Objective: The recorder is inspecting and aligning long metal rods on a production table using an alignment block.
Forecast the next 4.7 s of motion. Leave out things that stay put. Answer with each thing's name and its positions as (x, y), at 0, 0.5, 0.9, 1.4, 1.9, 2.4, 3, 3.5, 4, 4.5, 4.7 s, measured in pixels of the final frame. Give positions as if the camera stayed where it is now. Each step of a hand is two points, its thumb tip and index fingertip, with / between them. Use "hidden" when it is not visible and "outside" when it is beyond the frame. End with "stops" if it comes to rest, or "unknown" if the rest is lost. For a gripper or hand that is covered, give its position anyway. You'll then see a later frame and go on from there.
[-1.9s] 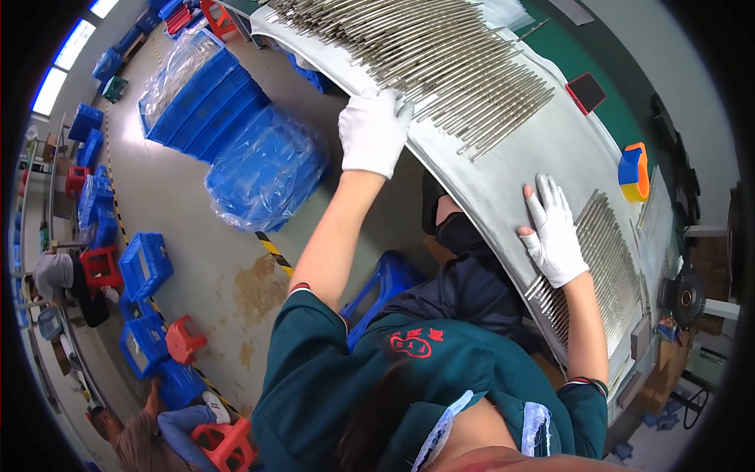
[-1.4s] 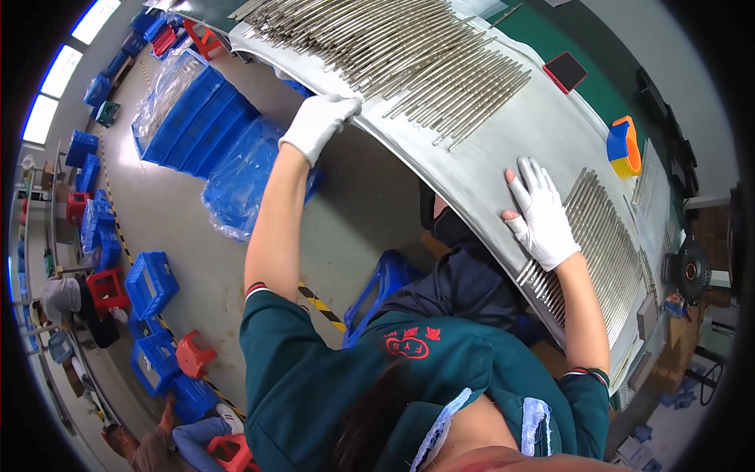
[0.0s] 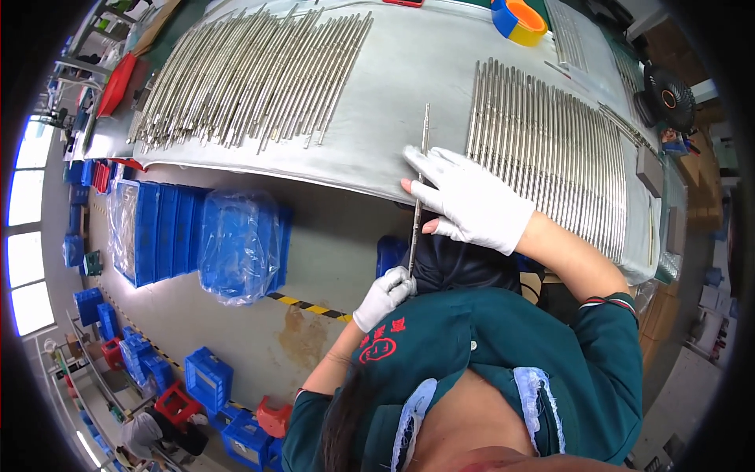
long metal rod: (419, 195) (422, 195) (422, 196) (424, 176) (424, 149) (422, 170) (426, 180) (427, 183) (424, 177) stops
left hand: (409, 285)/(406, 290) (410, 281)/(419, 282) (411, 284)/(420, 286) (404, 241)/(419, 261) (408, 209)/(419, 227) (405, 245)/(414, 265) (413, 260)/(405, 268) (418, 270)/(405, 276) (413, 267)/(400, 271) (413, 261)/(400, 263) (413, 261)/(402, 261)
right hand: (429, 232)/(406, 178) (430, 238)/(410, 178) (428, 234)/(415, 178) (431, 185)/(416, 136) (448, 176)/(435, 134) (454, 172)/(444, 129) (459, 166)/(450, 124) (455, 169)/(444, 132) (446, 182)/(423, 144) (436, 132)/(438, 115) (415, 148)/(427, 141)

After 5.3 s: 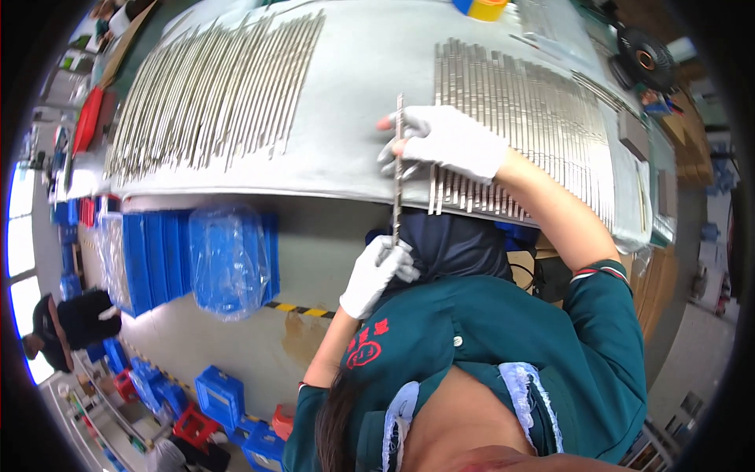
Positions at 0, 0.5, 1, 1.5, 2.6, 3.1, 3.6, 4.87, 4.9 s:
long metal rod: (399, 172) (403, 192) (407, 188) (420, 182) (428, 185) (431, 180) (432, 186) stops
dark gray block: (634, 135) (628, 128) (589, 99) (471, 125) (420, 117) (462, 114) (409, 121) (421, 121) (428, 120)
left hand: (400, 245)/(404, 247) (397, 234)/(419, 248) (402, 211)/(425, 224) (410, 212)/(439, 222) (420, 212)/(436, 229) (422, 212)/(444, 226) (428, 211)/(450, 227) (435, 215)/(443, 226) (434, 215)/(443, 226)
right hand: (391, 150)/(379, 129) (612, 111)/(637, 103) (583, 124)/(602, 79) (484, 178)/(463, 109) (460, 151)/(405, 121) (486, 157)/(445, 115) (458, 151)/(404, 121) (468, 159)/(417, 122) (473, 158)/(423, 121)

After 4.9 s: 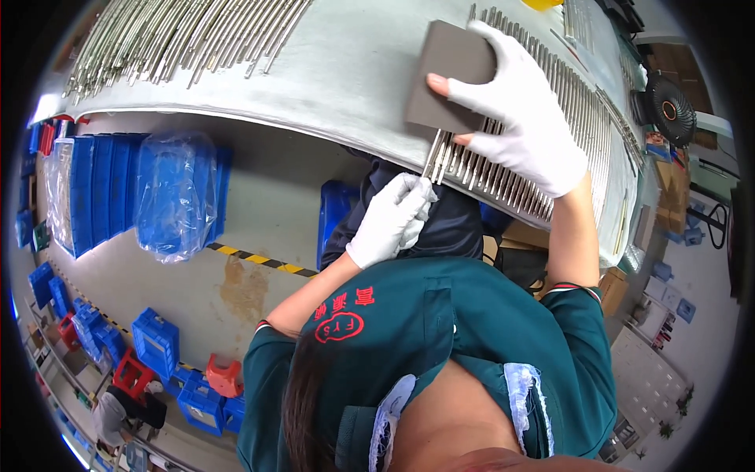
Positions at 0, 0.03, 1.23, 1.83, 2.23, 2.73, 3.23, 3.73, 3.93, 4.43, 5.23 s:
long metal rod: (431, 153) (431, 153) (435, 149) (432, 156) (412, 134) (383, 146) (385, 108) (393, 93) (393, 94) (407, 100) (417, 88)
dark gray block: (452, 78) (460, 80) (519, 93) (573, 105) (581, 137) stops
left hand: (424, 183)/(428, 196) (423, 182)/(428, 196) (424, 177)/(433, 198) (428, 185)/(435, 203) (390, 182)/(411, 211) (344, 152)/(394, 192) (357, 146)/(393, 167) (336, 155)/(378, 176) (346, 155)/(381, 179) (358, 159)/(390, 187) (387, 164)/(403, 182)
right hand: (480, 134)/(445, 77) (486, 135)/(453, 78) (522, 141)/(500, 87) (561, 151)/(568, 92) (546, 162)/(569, 105) (406, 185)/(390, 104) (408, 154)/(392, 80) (405, 179)/(389, 92) (400, 183)/(381, 99) (422, 197)/(408, 112) (548, 142)/(578, 100)

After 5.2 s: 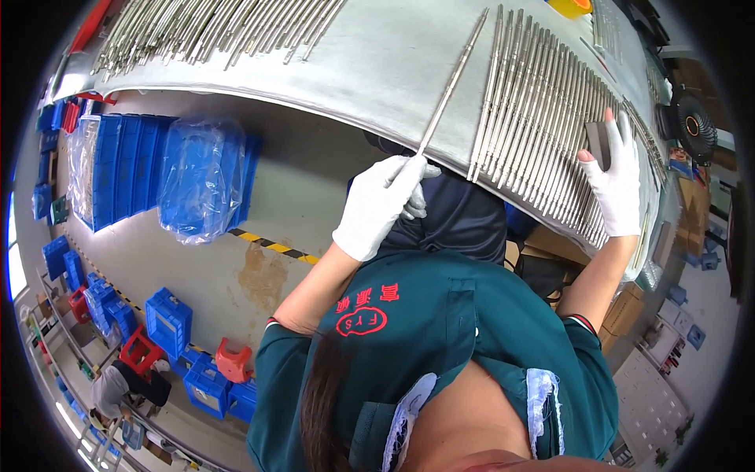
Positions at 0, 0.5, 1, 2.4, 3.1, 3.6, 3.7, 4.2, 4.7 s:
long metal rod: (451, 86) (445, 103) (454, 106) (428, 113) (440, 118) (416, 111) (424, 111) (427, 110) (406, 111)
left hand: (417, 158)/(433, 178) (399, 164)/(424, 190) (422, 183)/(432, 210) (391, 167)/(417, 191) (403, 174)/(427, 205) (376, 164)/(410, 190) (382, 166)/(415, 193) (391, 171)/(421, 198) (371, 162)/(405, 185)
right hand: (574, 149)/(605, 109) (584, 148)/(613, 122) (509, 163)/(522, 104) (432, 156)/(425, 76) (468, 137)/(467, 54) (436, 120)/(429, 39) (445, 123)/(439, 42) (446, 132)/(440, 43) (426, 200)/(399, 101)

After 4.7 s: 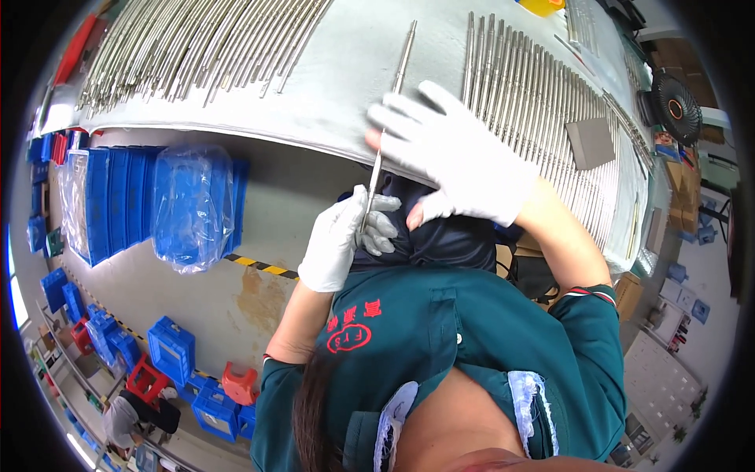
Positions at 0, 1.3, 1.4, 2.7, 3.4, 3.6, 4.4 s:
long metal rod: (385, 132) (411, 118) (408, 127) (423, 135) (426, 144) (430, 142) (434, 138)
left hand: (354, 186)/(391, 204) (389, 198)/(399, 216) (384, 198)/(402, 220) unknown
right hand: (411, 219)/(376, 124) (451, 248)/(419, 215) (452, 263)/(424, 236) (402, 202)/(380, 208) (406, 199)/(384, 205) (407, 201)/(383, 205) (406, 202)/(379, 211)

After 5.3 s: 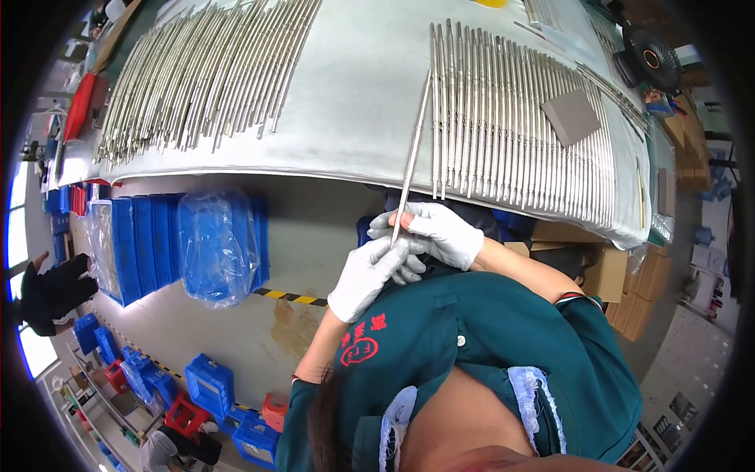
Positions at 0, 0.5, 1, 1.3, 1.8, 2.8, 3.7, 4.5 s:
long metal rod: (413, 153) (410, 156) (398, 172) (399, 186) (403, 171) (405, 164) (391, 129) (395, 157)
dark gray block: (571, 117) (571, 117) (571, 117) (569, 117) (412, 82) (519, 96) stops
left hand: (402, 241)/(417, 248) (393, 241)/(413, 249) (378, 251)/(393, 268) (384, 227)/(406, 244) (390, 228)/(415, 228) (392, 223)/(407, 219) (376, 198)/(408, 211) (362, 216)/(411, 243)
right hand: (398, 214)/(382, 226) (392, 220)/(373, 233) (508, 250)/(474, 230) (558, 131)/(575, 86) (431, 130)/(398, 64) (509, 136)/(506, 74) (406, 146)/(383, 134) (396, 174)/(382, 186)

